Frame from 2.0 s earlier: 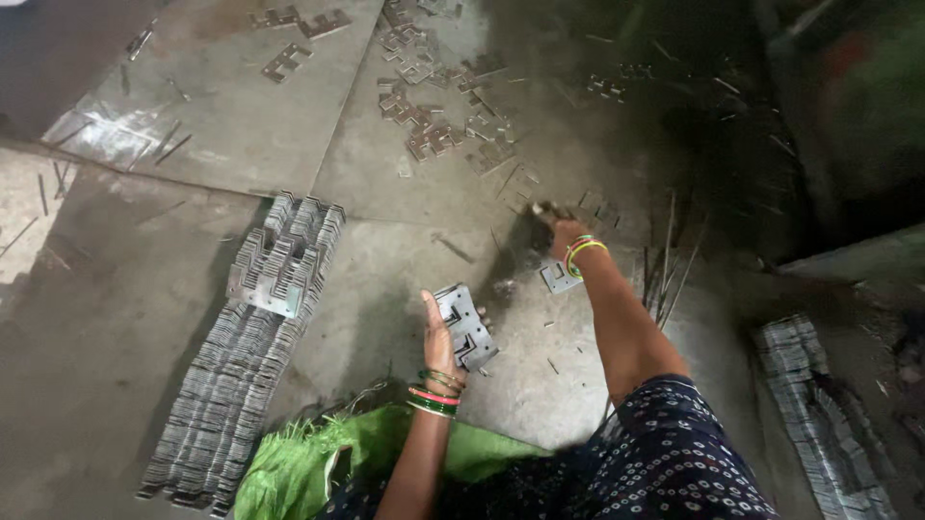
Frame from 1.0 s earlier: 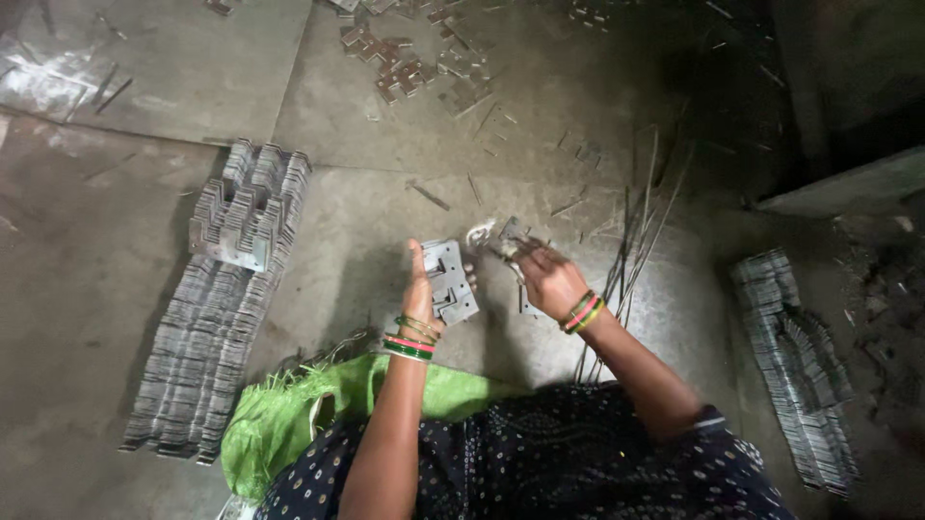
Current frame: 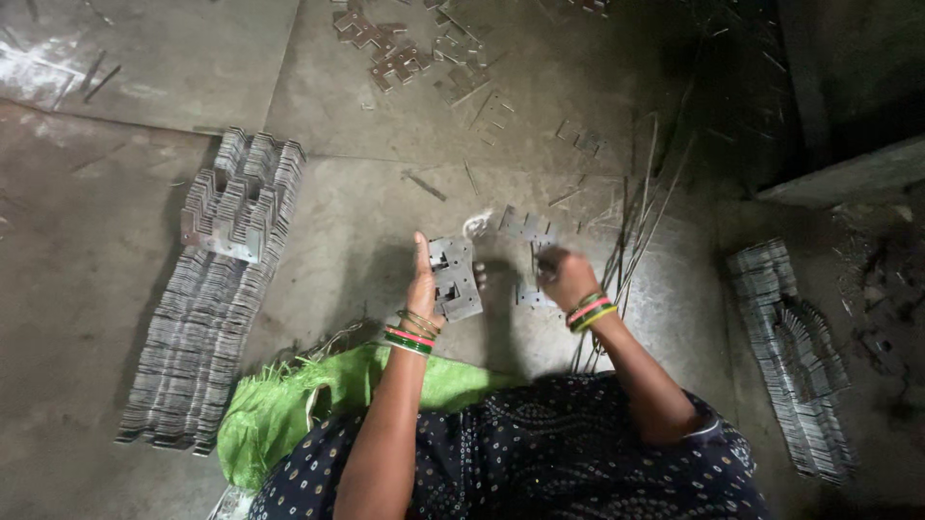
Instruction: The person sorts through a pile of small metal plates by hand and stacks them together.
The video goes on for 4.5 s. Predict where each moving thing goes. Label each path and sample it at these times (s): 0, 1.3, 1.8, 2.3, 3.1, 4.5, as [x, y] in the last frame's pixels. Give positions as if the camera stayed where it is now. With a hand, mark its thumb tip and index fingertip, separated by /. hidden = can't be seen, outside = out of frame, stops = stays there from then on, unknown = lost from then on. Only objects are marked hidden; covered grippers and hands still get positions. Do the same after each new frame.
stack of grey metal plates: [454, 279] [403, 254] [394, 254] [387, 260] [430, 265] [447, 253]
small bunch of dark metal plates: [548, 261] [508, 255] [558, 264] [413, 202] [562, 301] [635, 296]
long hooked metal rod: [636, 231] [636, 231] [636, 231] [636, 231] [636, 231] [667, 192]
left hand: [417, 237]/[462, 247] [375, 227]/[394, 222] [360, 228]/[380, 225] [351, 239]/[370, 235] [407, 230]/[435, 233] [447, 240]/[446, 228]
right hand: [537, 276]/[534, 258] [503, 266]/[496, 259] [544, 268]/[544, 259] [419, 208]/[418, 205] [563, 308]/[560, 293] [621, 290]/[626, 294]

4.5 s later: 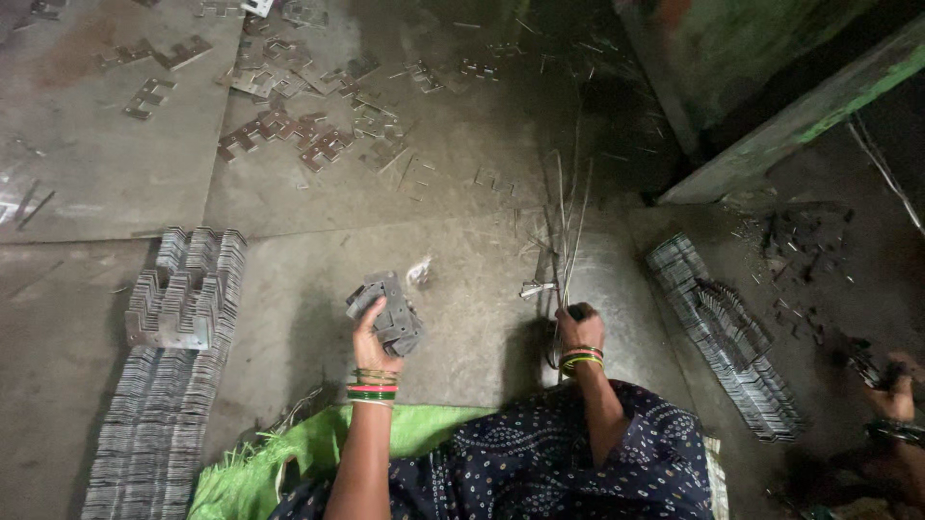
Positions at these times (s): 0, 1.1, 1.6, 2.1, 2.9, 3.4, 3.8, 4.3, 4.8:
stack of grey metal plates: [386, 313] [380, 314] [314, 344] [289, 339] [295, 345] [296, 331] [282, 347] [264, 351] [274, 351]
small bunch of dark metal plates: [575, 313] [597, 324] [578, 312] [379, 142] [541, 250] [379, 160] [369, 165] [202, 125] [329, 136]
long hooked metal rod: [569, 217] [534, 185] [489, 172] [283, 52] [403, 161] [250, 75] [236, 103] [34, 55] [146, 85]
left hand: [382, 301]/[381, 291] [379, 300]/[376, 291] [317, 326]/[314, 317] [284, 322]/[272, 316] [287, 320]/[275, 314] [292, 315]/[280, 309] [273, 326]/[259, 321] [250, 332]/[252, 328] [261, 330]/[256, 325]
right hand: [561, 311]/[567, 313] [598, 344]/[591, 312] [571, 328]/[570, 300] [378, 150]/[374, 135] [538, 267]/[524, 244] [382, 169]/[381, 173] [374, 178]/[364, 170] [209, 140]/[200, 126] [322, 147]/[301, 131]

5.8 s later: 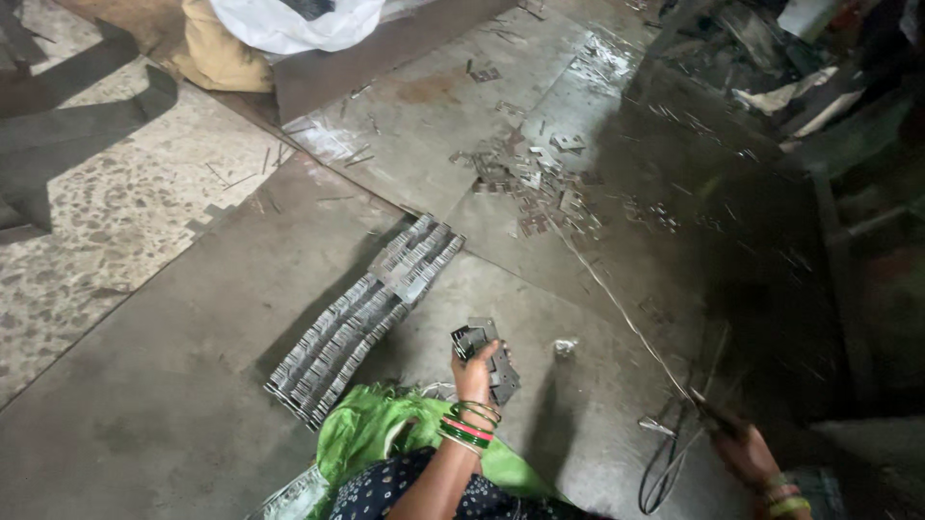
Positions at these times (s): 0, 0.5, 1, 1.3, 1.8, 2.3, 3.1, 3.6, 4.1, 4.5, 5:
stack of grey metal plates: [487, 360] [489, 354] [491, 354] [497, 356] [499, 358] [496, 360] [505, 361] stops
small bunch of dark metal plates: [714, 415] [596, 257] [663, 314] [754, 490] [736, 508] [735, 510] [663, 397] [749, 511] [665, 342] [724, 475] [652, 413]
long hooked metal rod: [610, 296] [539, 162] [590, 225] [635, 324] [637, 333] [620, 355] [592, 266] [660, 342] [632, 247] [649, 320] [601, 272]
left hand: [496, 344]/[485, 336] [498, 339]/[485, 330] [502, 340]/[489, 330] [507, 343]/[497, 332] [509, 345]/[496, 334] [506, 347]/[492, 334] [516, 348]/[506, 338] stops
right hand: [702, 425]/[692, 400] [592, 262]/[593, 248] [665, 325]/[656, 318] [742, 499]/[728, 476] [723, 518]/[715, 489] [723, 519]/[711, 490] [658, 407]/[656, 387] [733, 506]/[729, 488] [661, 349]/[652, 341] [721, 486]/[713, 467] [648, 423]/[643, 399]

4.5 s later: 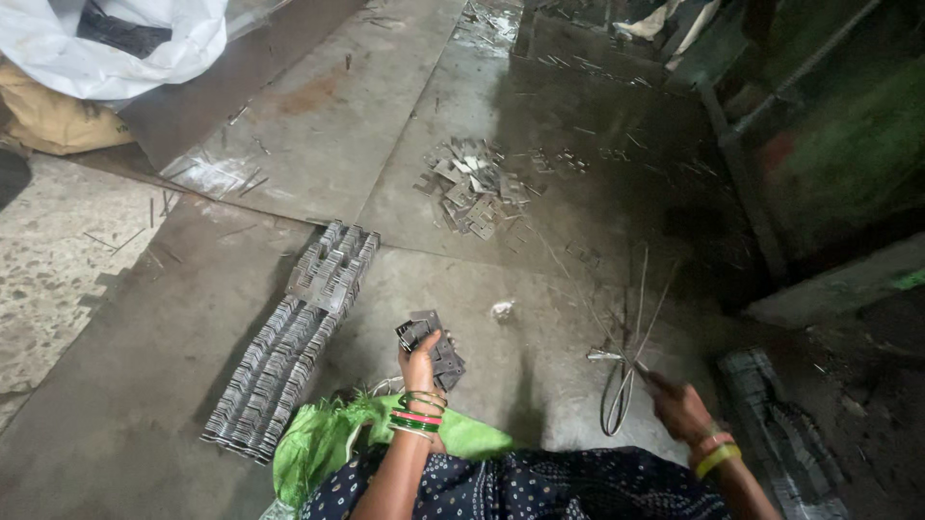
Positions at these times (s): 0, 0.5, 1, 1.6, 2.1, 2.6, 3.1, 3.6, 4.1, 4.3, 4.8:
small bunch of dark metal plates: [656, 381] [584, 347] [561, 335] [558, 334] [549, 338] [543, 334] [544, 330] [584, 357] [562, 346] [562, 349] [550, 341]
long hooked metal rod: [561, 264] [505, 234] [495, 231] [494, 229] [488, 229] [483, 225] [485, 225] [502, 237] [490, 232] stops
right hand: [655, 392]/[647, 378] [583, 357]/[573, 338] [557, 344]/[554, 329] [556, 343]/[553, 325] [546, 346]/[545, 330] [540, 340]/[540, 325] [539, 339]/[535, 320] [579, 369]/[576, 352] [557, 353]/[554, 337] [561, 361]/[557, 344] [548, 349]/[546, 335]

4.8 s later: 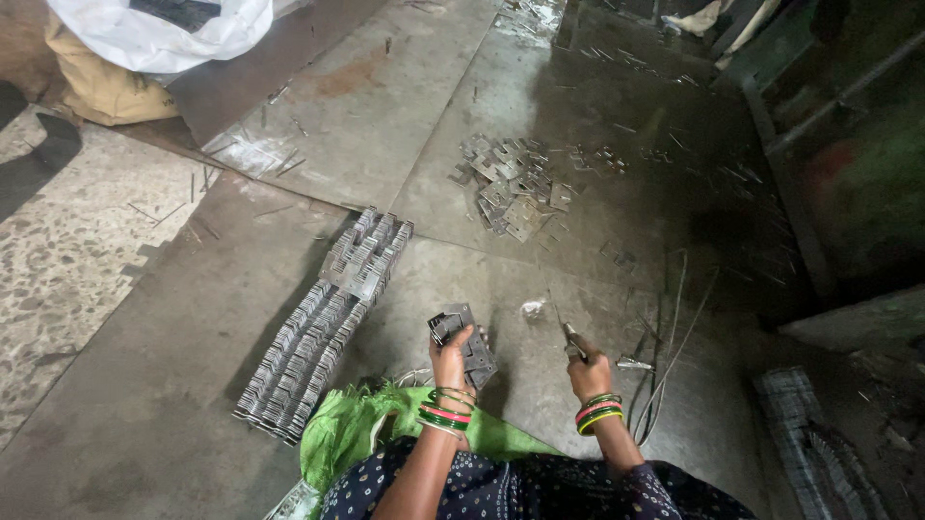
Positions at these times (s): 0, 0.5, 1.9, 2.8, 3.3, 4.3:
small bunch of dark metal plates: [575, 342] [613, 343] [783, 500] [735, 354] [783, 505] outside
long hooked metal rod: [523, 225] [543, 239] [656, 344] [705, 249] [681, 325] [669, 401]
pile of loose E-shaped metal plates: [512, 186] [512, 186] [564, 246] [582, 273] stops
right hand: [572, 350]/[572, 336] [613, 356]/[603, 341] [777, 509]/[763, 481] [761, 367]/[765, 351] [766, 515]/[758, 479] outside

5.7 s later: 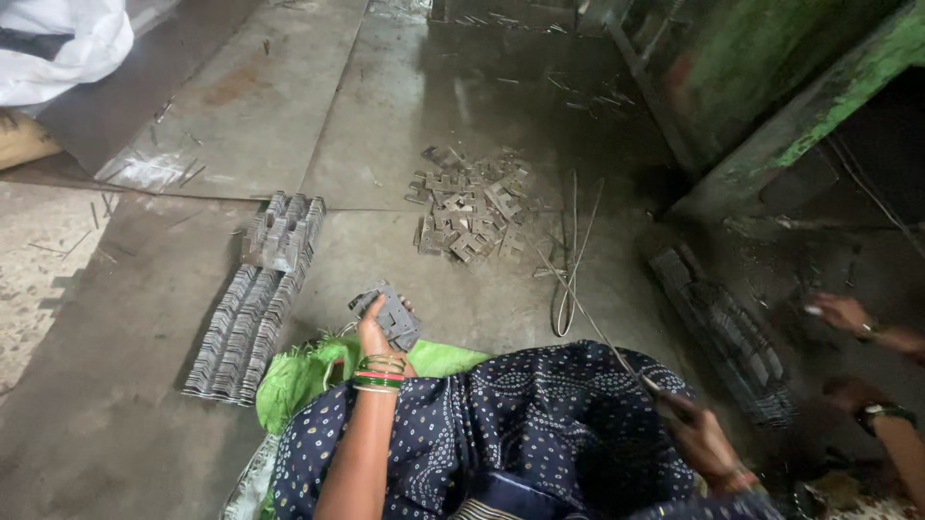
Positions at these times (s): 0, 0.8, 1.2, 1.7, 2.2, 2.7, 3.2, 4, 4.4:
stack of grey metal plates: [386, 316] [388, 322] [386, 322] [391, 317] [392, 315] [385, 309] [412, 279] [415, 290] [416, 289]
small bunch of dark metal plates: [668, 402] [679, 460] [655, 382] [716, 501] [696, 519] [679, 335] [624, 301] [531, 224] [499, 205]
long hooked metal rod: [564, 282] [582, 348] [586, 285] [613, 360] [598, 386] [617, 208] [600, 218] [594, 193] [594, 193]
left hand: [381, 297]/[389, 295] [383, 302]/[392, 300] [380, 303]/[392, 302] [384, 298]/[394, 296] [383, 299]/[396, 294] [374, 288]/[391, 287] [406, 260]/[416, 261] [412, 274]/[422, 276] [410, 271]/[419, 273]
right hand: [662, 409]/[659, 395] [672, 466]/[667, 447] [646, 393]/[645, 373] [682, 490]/[673, 461] [673, 479]/[668, 452] [669, 345]/[673, 328] [617, 303]/[622, 303] [524, 220]/[536, 225] [502, 218]/[498, 210]

